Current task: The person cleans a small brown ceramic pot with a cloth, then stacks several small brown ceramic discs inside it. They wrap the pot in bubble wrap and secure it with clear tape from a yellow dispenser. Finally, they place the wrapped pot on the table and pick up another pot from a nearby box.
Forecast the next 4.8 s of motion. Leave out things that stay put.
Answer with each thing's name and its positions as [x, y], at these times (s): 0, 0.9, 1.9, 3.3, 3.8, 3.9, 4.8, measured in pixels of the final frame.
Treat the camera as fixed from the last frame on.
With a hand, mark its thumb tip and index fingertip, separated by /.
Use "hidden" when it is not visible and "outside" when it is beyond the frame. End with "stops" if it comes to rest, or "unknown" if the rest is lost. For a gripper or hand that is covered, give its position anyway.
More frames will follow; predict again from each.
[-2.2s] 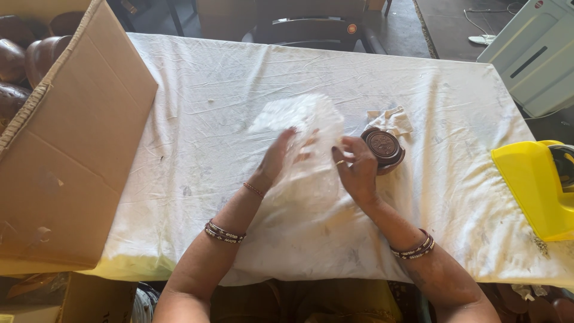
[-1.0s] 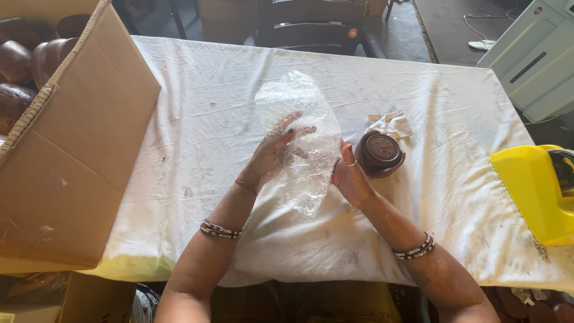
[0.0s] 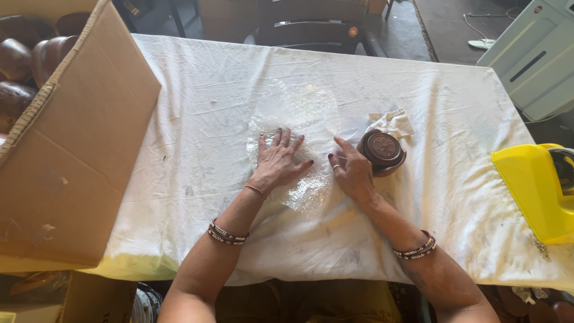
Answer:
clear bubble wrap sheet: [296, 145] [305, 147] [308, 157] [310, 168] stops
small brown ceramic pot with discs: [382, 153] [382, 153] [374, 148] [320, 162] [320, 152] stops
left hand: [313, 163]/[302, 136] [297, 154]/[281, 130] [322, 184]/[319, 150] [327, 166]/[324, 141] [316, 149]/[310, 134] stops
right hand: [331, 153]/[336, 133] [332, 152]/[348, 131] [347, 155]/[367, 121] [307, 185]/[315, 139] [369, 148]/[370, 134] [383, 146]/[380, 135] [384, 144]/[393, 127]

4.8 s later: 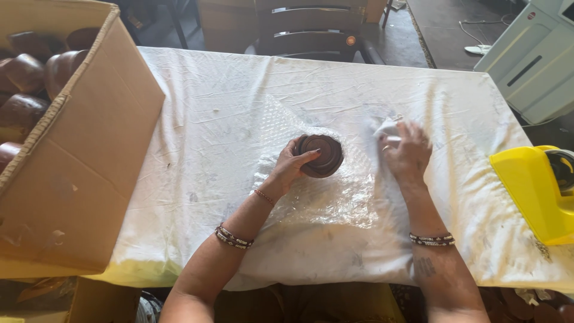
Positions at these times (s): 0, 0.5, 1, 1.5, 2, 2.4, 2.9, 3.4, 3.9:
clear bubble wrap sheet: [316, 170] [316, 170] [316, 170] [316, 170] [307, 166] [304, 166] [309, 167] [316, 170] [315, 168]
small brown ceramic pot with discs: [319, 155] [317, 154] [319, 156] [327, 153] [342, 138] [325, 153] [322, 156] stops
left hand: [317, 152]/[309, 138] [313, 151]/[301, 137] [316, 156]/[304, 138] [319, 153]/[308, 143] [336, 218]/[345, 197] [330, 207]/[337, 201] [318, 151]/[318, 129] [320, 165]/[320, 144] [320, 165]/[308, 136]
right hand: [384, 148]/[393, 131] [305, 182]/[309, 154] [365, 133]/[351, 136] [336, 151]/[330, 149] [339, 148]/[361, 125] [325, 167]/[327, 143] [310, 181]/[320, 150] [342, 153]/[382, 112] [334, 169]/[329, 152]

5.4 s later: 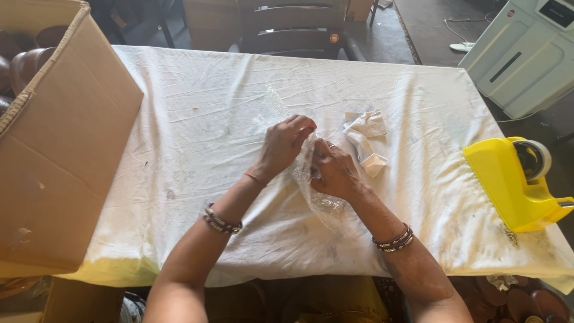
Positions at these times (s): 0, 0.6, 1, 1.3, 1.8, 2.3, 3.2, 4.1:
clear bubble wrap sheet: [307, 161] [316, 164] [315, 168] [313, 168] [317, 166] [301, 149] [294, 141] [312, 144]
small brown ceramic pot with discs: hidden hidden hidden hidden hidden hidden [298, 148] [312, 151]
left hand: [310, 128]/[312, 126] [310, 147]/[320, 145] [307, 154]/[318, 143] [315, 158]/[328, 147] [316, 156]/[329, 147] [309, 149]/[315, 120] [275, 115]/[246, 112] [313, 156]/[313, 146]
right hand: [309, 176]/[312, 156] [341, 144]/[328, 148] [335, 156]/[328, 152] [330, 171]/[324, 169] [325, 236]/[323, 198] [324, 139]/[321, 133] [309, 139]/[319, 131] [310, 142]/[316, 129]

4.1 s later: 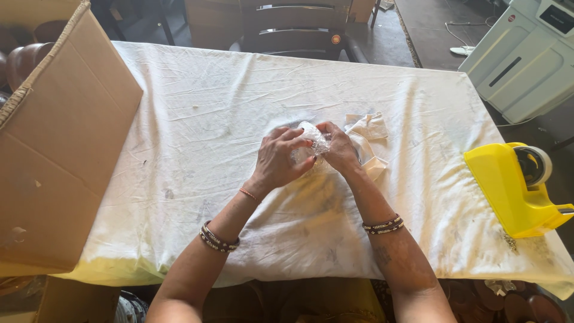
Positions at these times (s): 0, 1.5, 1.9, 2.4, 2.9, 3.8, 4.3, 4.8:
clear bubble wrap sheet: [310, 145] [308, 149] [311, 152] [311, 150] [308, 148] [300, 153] stops
left hand: [311, 158]/[311, 147] [309, 155]/[298, 131] [320, 164]/[308, 132] [318, 165]/[306, 137] [315, 165]/[307, 139] [310, 160]/[300, 141] [310, 157]/[295, 128] [312, 161]/[296, 128]
right hand: [308, 143]/[314, 130] [307, 139]/[314, 125] [310, 137]/[312, 127] [333, 155]/[333, 150] [324, 144]/[321, 126] [309, 157]/[301, 137] [314, 138]/[309, 135] [315, 132]/[311, 128]

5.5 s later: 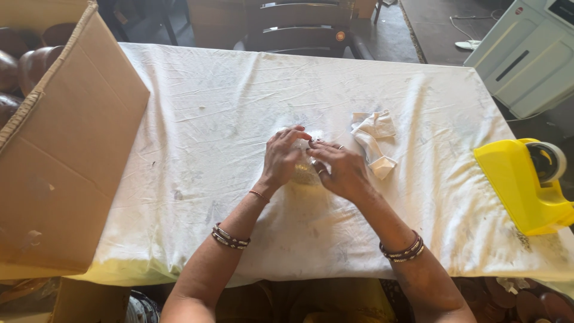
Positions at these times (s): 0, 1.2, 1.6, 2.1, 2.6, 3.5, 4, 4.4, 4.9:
clear bubble wrap sheet: [303, 160] [312, 151] stops
yellow tape dispenser: [526, 186] [526, 186] [523, 174] [504, 172] [502, 175] stops
strip of clear tape: hidden hidden hidden hidden hidden hidden [536, 187] [524, 206] [534, 229]
left hand: [298, 151]/[305, 137] [316, 154]/[311, 138] stops
right hand: [316, 163]/[308, 151] [537, 203]/outside [530, 193]/[565, 191] [494, 184]/[536, 194] [524, 169]/[519, 178] [519, 170]/[519, 171] [548, 205]/[542, 201] [522, 217]/[519, 214] [541, 235]/[539, 235]

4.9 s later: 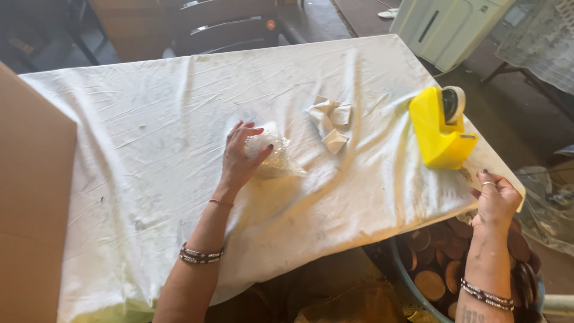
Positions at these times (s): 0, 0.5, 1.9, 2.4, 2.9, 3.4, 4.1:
strip of clear tape: [475, 169] [283, 125] [274, 143] [275, 147] [274, 150] [278, 148] [278, 123]
left hand: [270, 148]/[261, 132] [269, 149]/[259, 133] [265, 153]/[263, 131] [272, 145]/[261, 135] [265, 142]/[259, 137] [278, 156]/[260, 134] [274, 155]/[261, 130]
right hand: [481, 173]/[480, 173] [286, 117]/[284, 121] [273, 143]/[278, 152] [276, 145]/[280, 157] [276, 150]/[278, 160] [279, 138]/[282, 148] [277, 115]/[280, 120]

